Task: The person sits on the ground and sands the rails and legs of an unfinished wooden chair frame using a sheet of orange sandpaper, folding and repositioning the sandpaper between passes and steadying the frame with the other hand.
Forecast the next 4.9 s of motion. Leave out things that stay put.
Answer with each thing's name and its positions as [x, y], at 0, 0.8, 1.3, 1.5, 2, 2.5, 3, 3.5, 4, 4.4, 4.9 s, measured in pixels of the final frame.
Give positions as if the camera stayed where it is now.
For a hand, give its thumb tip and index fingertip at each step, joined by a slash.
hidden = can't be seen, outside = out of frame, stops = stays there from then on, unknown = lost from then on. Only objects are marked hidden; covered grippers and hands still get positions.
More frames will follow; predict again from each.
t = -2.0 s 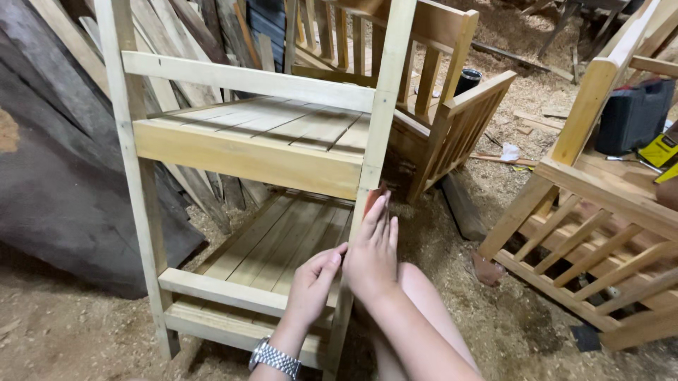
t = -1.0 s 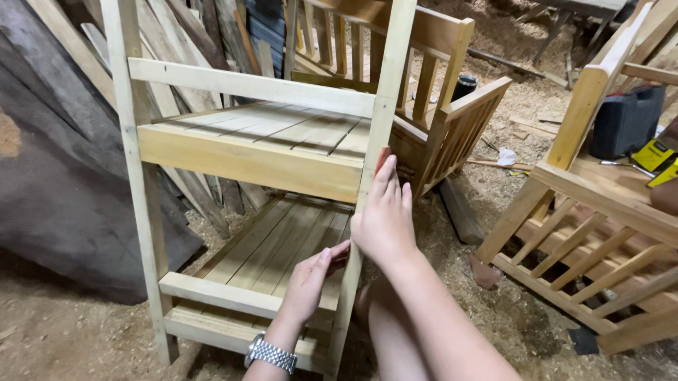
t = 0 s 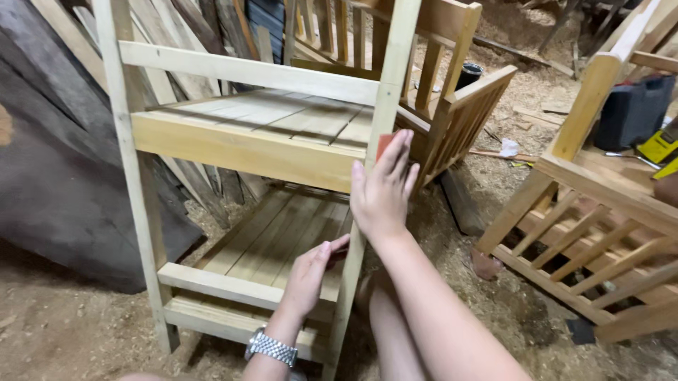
orange sandpaper sheet: [388, 148] [363, 237] [367, 206] [356, 268] hidden hidden hidden hidden hidden hidden [372, 314]
left hand: [326, 245]/[347, 240] [312, 242]/[344, 237] [308, 248]/[340, 240] [304, 245]/[337, 241] [303, 245]/[338, 244] [304, 243]/[339, 242] [308, 242]/[343, 243] [311, 243]/[343, 242] [310, 242]/[343, 242] [309, 244]/[342, 243] [340, 268]/[339, 273]
right hand: [358, 167]/[404, 138] [336, 248]/[377, 216] [343, 227]/[383, 198] [334, 279]/[366, 245] [345, 290]/[362, 248] [347, 273]/[354, 241] [346, 289]/[346, 258] [344, 292]/[348, 267] [343, 287]/[351, 267] [354, 257]/[354, 234] [375, 319]/[357, 291]

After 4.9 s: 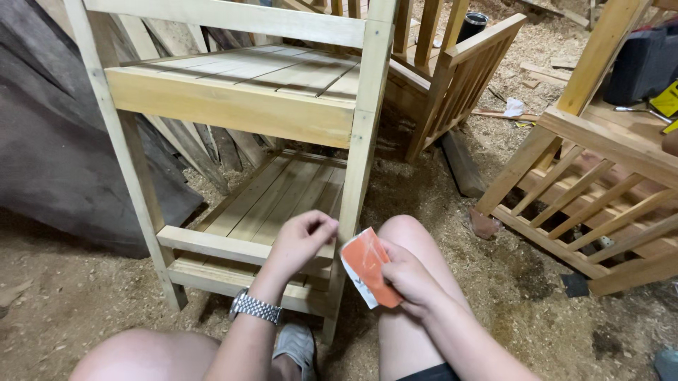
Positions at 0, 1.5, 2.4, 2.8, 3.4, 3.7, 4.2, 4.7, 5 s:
orange sandpaper sheet: [370, 269] [364, 238] [355, 273] [354, 269] [354, 264] [352, 265] [351, 261] [351, 274] [349, 279]
left hand: [337, 225]/[336, 231] [335, 237]/[339, 225] [338, 237]/[339, 220] [337, 236]/[338, 220] [338, 237]/[339, 219] [337, 240]/[337, 222] [335, 230]/[338, 220] [321, 221]/[333, 226] [311, 220]/[331, 233]
right hand: [372, 274]/[354, 248] [350, 253]/[348, 208] [347, 264]/[344, 241] [342, 289]/[336, 249] [351, 278]/[342, 248] [347, 276]/[337, 258] [348, 275]/[340, 244] [340, 271]/[327, 243] [337, 285]/[351, 245]

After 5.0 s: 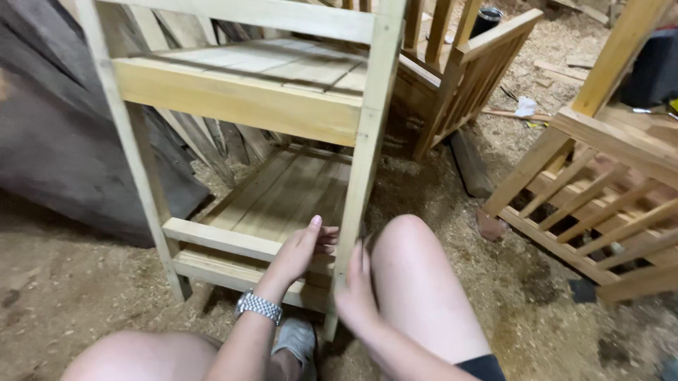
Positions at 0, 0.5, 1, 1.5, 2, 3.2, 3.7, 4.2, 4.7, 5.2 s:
orange sandpaper sheet: [353, 278] [349, 286] [346, 292] [375, 192] [370, 193] [372, 163] [378, 162] [379, 151] [379, 158] [339, 248]
left hand: [316, 217]/[336, 231] [304, 216]/[328, 226] [321, 235]/[325, 236] [327, 260]/[331, 253] [324, 263]/[329, 252] [320, 252]/[326, 246] [317, 252]/[322, 245] [316, 252]/[322, 246] [314, 252]/[320, 246] [309, 236]/[322, 222]
right hand: [340, 283]/[355, 244] [327, 287]/[361, 249] [342, 309]/[348, 266] [368, 225]/[341, 192] [364, 219]/[337, 201] [362, 194]/[336, 169] [369, 201]/[341, 174] [372, 185]/[340, 163] [371, 193]/[341, 171] [357, 275]/[337, 236]

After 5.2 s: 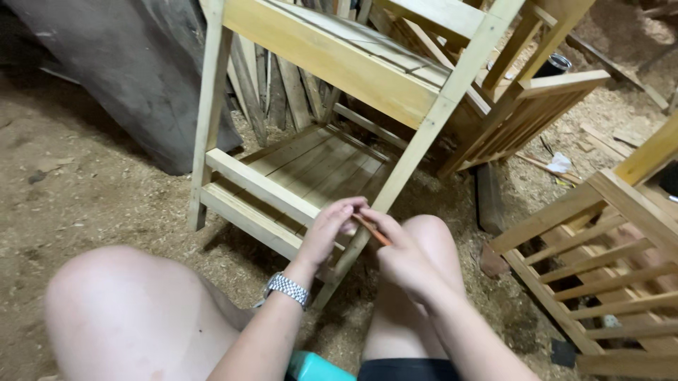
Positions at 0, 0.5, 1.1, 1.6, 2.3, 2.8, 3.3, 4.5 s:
orange sandpaper sheet: [371, 229] [364, 225] [384, 223] [391, 196] [376, 222] [374, 222] [373, 230] [422, 184]
left hand: [347, 210]/[360, 203] [361, 216]/[362, 220] [329, 222]/[332, 212] [322, 230]/[329, 214] [322, 229]/[327, 213] [321, 229]/[327, 215] [318, 233]/[325, 214] [312, 236]/[324, 217]
right hand: [381, 256]/[371, 218] [375, 273]/[377, 212] [372, 245]/[356, 220] [382, 224]/[377, 193] [370, 252]/[350, 231] [379, 247]/[362, 235] [378, 250]/[356, 230] [418, 198]/[392, 171]

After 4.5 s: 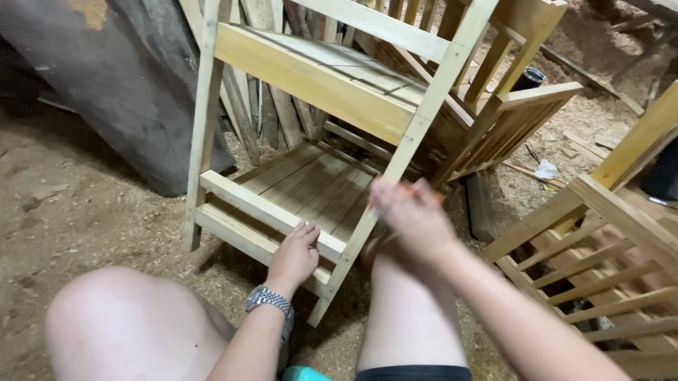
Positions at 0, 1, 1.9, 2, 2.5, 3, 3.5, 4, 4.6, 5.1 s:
orange sandpaper sheet: [408, 195] [411, 195] [371, 236] [369, 239] [377, 238] hidden hidden hidden [319, 287] [304, 243]
left hand: [307, 250]/[318, 231] [308, 248]/[317, 231] [308, 243]/[318, 228] [309, 243]/[317, 228] [296, 241]/[290, 232] [309, 241]/[314, 243] [306, 242]/[315, 243] [306, 242]/[313, 250] [322, 252]/[333, 256] [279, 229]/[288, 232]
right hand: [405, 209]/[380, 185] [403, 201]/[384, 178] [373, 255]/[350, 229] [367, 268]/[342, 247] [382, 256]/[352, 226] [322, 281]/[343, 259] [321, 261]/[355, 241] [328, 259]/[344, 233] [323, 299]/[314, 268] [351, 265]/[344, 251]

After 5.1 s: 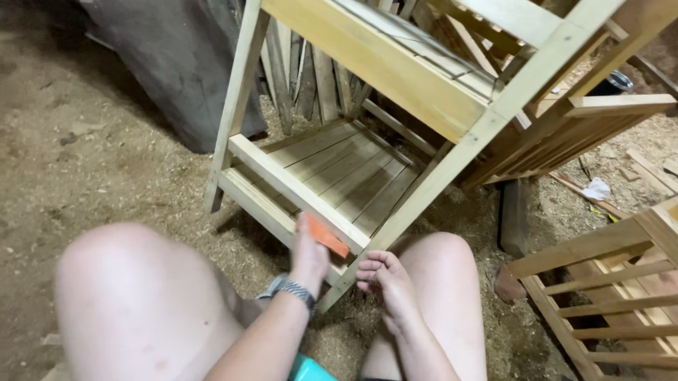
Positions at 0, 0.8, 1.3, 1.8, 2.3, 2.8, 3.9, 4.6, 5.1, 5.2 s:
orange sandpaper sheet: [325, 235] [342, 247] [320, 227] [311, 215] [302, 203] [296, 201] hidden [331, 228] [325, 221] [297, 203]
left hand: [301, 217]/[309, 220] [314, 214]/[329, 214] [285, 207]/[320, 208] [288, 193]/[301, 201] [279, 192]/[296, 193] [310, 191]/[292, 208] [291, 204]/[285, 190] [358, 251]/[366, 233] [346, 240]/[356, 228] [320, 225]/[328, 215]
right hand: [373, 271]/[368, 255] [364, 275]/[357, 259] [365, 265]/[360, 248] [363, 266]/[357, 250] [363, 268]/[357, 252] [363, 270]/[357, 255] [356, 269]/[349, 255] [357, 266]/[355, 264] [351, 264]/[347, 260] [351, 265]/[345, 256]

